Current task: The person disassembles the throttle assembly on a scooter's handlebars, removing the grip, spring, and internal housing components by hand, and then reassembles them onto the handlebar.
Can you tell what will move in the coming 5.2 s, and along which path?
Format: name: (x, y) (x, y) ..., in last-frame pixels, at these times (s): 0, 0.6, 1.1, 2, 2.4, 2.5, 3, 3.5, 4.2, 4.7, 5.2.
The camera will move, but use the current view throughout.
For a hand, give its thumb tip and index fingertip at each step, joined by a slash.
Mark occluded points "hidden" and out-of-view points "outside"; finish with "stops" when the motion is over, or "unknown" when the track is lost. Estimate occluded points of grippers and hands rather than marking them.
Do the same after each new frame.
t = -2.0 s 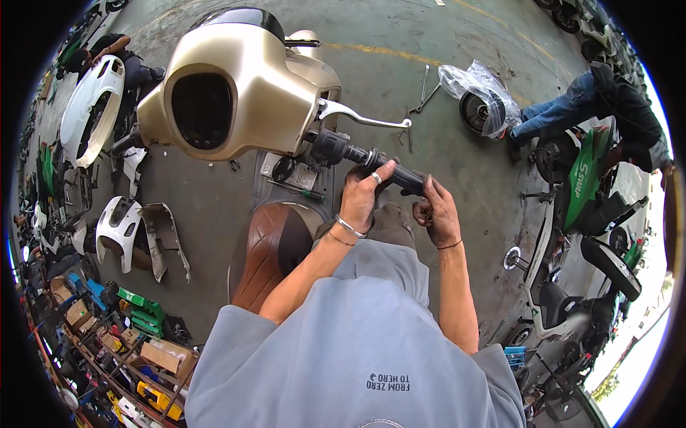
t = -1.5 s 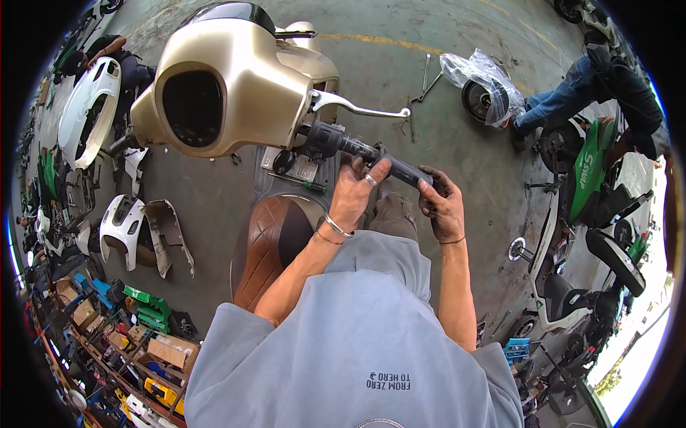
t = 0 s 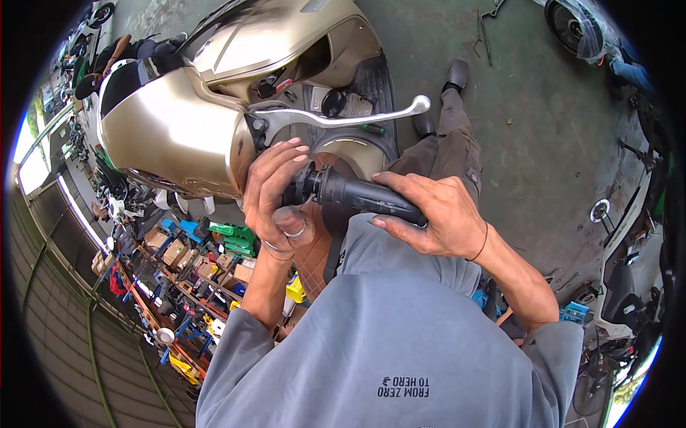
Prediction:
black rubber throttle grip: (370, 197) (355, 200) (355, 200) (387, 204) (376, 202) (377, 201) (373, 201) (368, 200) (366, 196) (439, 207) (367, 226)
metal coil spring: (316, 185) (316, 185) (316, 185) (325, 186) (311, 188) (310, 186) (309, 185) (307, 182) (303, 178) (385, 198) (305, 217)
left hand: (285, 216)/(288, 152) (255, 285)/(248, 204) (236, 276)/(210, 209) (261, 242)/(222, 207) (278, 238)/(227, 206) (283, 238)/(232, 209) (270, 247)/(224, 208) (267, 241)/(225, 207) (264, 239)/(228, 197) (267, 205)/(237, 178) (323, 254)/(287, 185)
right hand: (382, 226)/(380, 178) (370, 225)/(366, 181) (366, 228)/(363, 182) (396, 230)/(389, 187) (398, 189)/(397, 220) (396, 188)/(394, 220) (394, 187)/(389, 219) (379, 219)/(378, 175) (374, 224)/(371, 176) (445, 234)/(444, 191) (388, 263)/(385, 204)

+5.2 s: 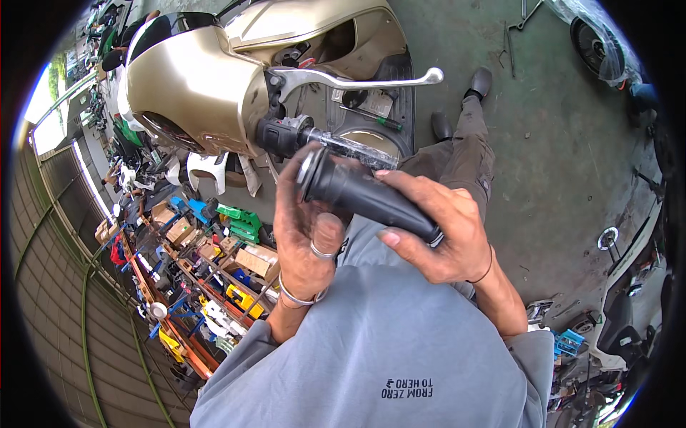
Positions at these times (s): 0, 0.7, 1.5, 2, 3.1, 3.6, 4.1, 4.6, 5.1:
black rubber throttle grip: (370, 198) (319, 228) (341, 225) (321, 235) (325, 237) (323, 242) (323, 246) (323, 248) (327, 250)
metal coil spring: (307, 170) (428, 170) (380, 230) (372, 229) (337, 247) (345, 250) (346, 254) (347, 260) (349, 262)
left hand: (320, 212)/(294, 149) (314, 218)/(296, 172) (361, 222)/(341, 189) (357, 237)/(327, 191) (354, 239)/(330, 198) (360, 243)/(327, 211) (365, 249)/(335, 219) (366, 252)/(334, 222) (372, 257)/(341, 219)
right hand: (388, 241)/(390, 176) (414, 186)/(427, 136) (385, 255)/(381, 206) (378, 251)/(375, 201) (350, 267)/(343, 243) (354, 271)/(350, 244) (354, 274)/(353, 251) (354, 275)/(352, 260) (359, 278)/(357, 261)

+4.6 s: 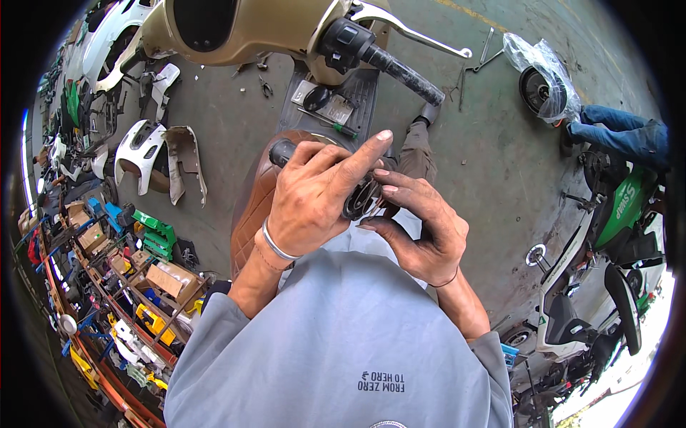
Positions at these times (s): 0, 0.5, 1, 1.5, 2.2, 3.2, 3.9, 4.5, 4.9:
black rubber throttle grip: (333, 184) (333, 192) (337, 193) (340, 199) (348, 207) (419, 177) (510, 155) (529, 85) (474, 14)
metal coil spring: (368, 197) (365, 204) (368, 202) (370, 209) (379, 222) (400, 162) (514, 123) (523, 41) outside
left hand: (372, 204)/(385, 128) (375, 213)/(384, 134) (377, 216)/(376, 129) (376, 220)/(378, 134) (375, 217)/(409, 150) (445, 181)/(435, 148) (427, 128)/(420, 110) (429, 85)/(433, 92) (439, 63)/(429, 70)
right hand: (365, 225)/(387, 187) (367, 232)/(385, 194) (369, 229)/(379, 189) (373, 235)/(376, 199) (381, 244)/(384, 211) (416, 201)/(424, 159) (520, 178)/(508, 146) (548, 99)/(526, 70) (504, 29)/(465, 17)

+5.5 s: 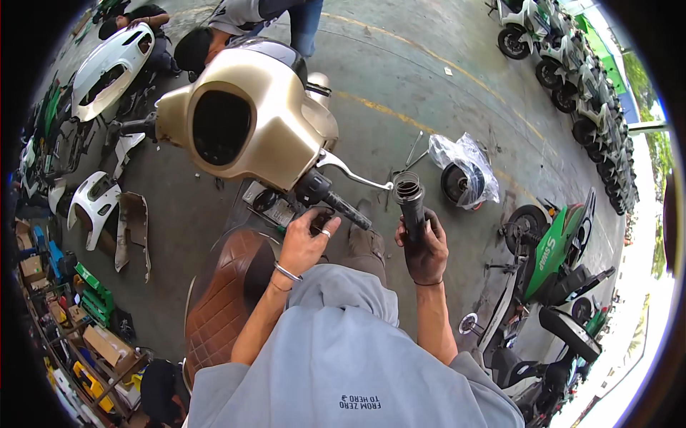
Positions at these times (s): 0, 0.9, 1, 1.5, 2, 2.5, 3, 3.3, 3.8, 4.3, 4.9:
black rubber throttle grip: (413, 216) (374, 262) (371, 260) (365, 251) (352, 232) (343, 228) (342, 226) (340, 225) (333, 215) (337, 220) (339, 220)
metal coil spring: (406, 184) (347, 240) (344, 238) (338, 229) (322, 208) (313, 205) (317, 199) (320, 197) (324, 189) stops
left hand: (338, 220)/(328, 213) (354, 261)/(340, 235) (356, 259)/(341, 235) (343, 244)/(329, 234) (268, 213)/(255, 199) (291, 182)/(286, 160) (293, 182)/(290, 167) (266, 194)/(266, 178) (290, 185)/(282, 168) (294, 183)/(290, 167) (291, 182)/(288, 167)
right hand: (433, 223)/(417, 207) (396, 249)/(374, 261) (393, 247)/(370, 260) (375, 256)/(366, 245) (355, 246)/(355, 226) (347, 243)/(346, 221) (347, 238)/(342, 220) (344, 239)/(341, 220) (340, 247)/(342, 219) (340, 239)/(339, 214) (344, 233)/(336, 213)

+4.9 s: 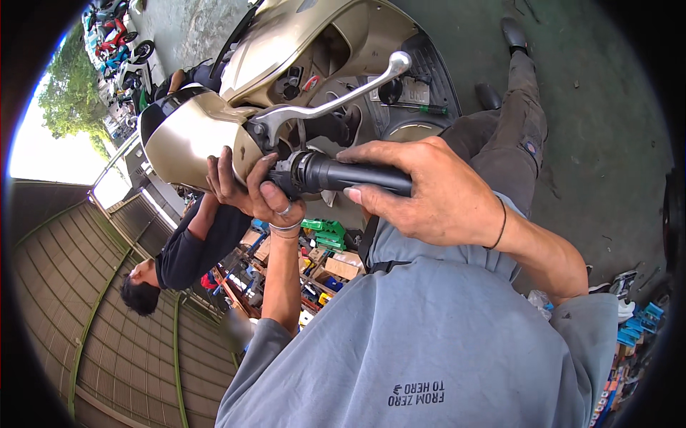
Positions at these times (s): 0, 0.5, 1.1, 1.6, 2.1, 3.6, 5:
black rubber throttle grip: (354, 177) (357, 179) (354, 178) (353, 175) (351, 174) (349, 170) (345, 154)
left hand: (265, 186)/(270, 152) (268, 182)/(278, 156) (272, 180)/(282, 158) (273, 180)/(282, 158) (273, 181)/(281, 158) (328, 188)/(286, 136) (317, 164)/(294, 129)
right hand: (364, 196)/(351, 163) (371, 203)/(352, 166) (382, 206)/(343, 171) (375, 208)/(344, 175) (379, 203)/(344, 179) (349, 177)/(344, 140) (383, 148)/(399, 102)

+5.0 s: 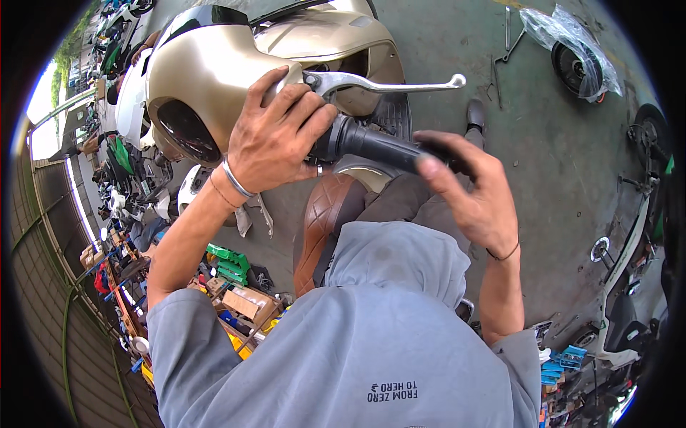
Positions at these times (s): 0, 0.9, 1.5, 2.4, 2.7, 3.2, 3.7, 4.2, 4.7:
left hand: (318, 159)/(325, 112) (306, 162)/(337, 107) (307, 161)/(325, 112) (315, 164)/(319, 118) (316, 159)/(313, 119) (316, 157)/(312, 122) (326, 168)/(323, 121) (324, 161)/(327, 124) (322, 158)/(329, 124)
right hand: (439, 146)/(437, 123) (373, 137)/(378, 149) (378, 168)/(379, 115) (383, 177)/(371, 130) (380, 179)/(376, 126) (382, 166)/(385, 144) (377, 171)/(380, 158) (396, 188)/(385, 136) (385, 177)/(385, 156)

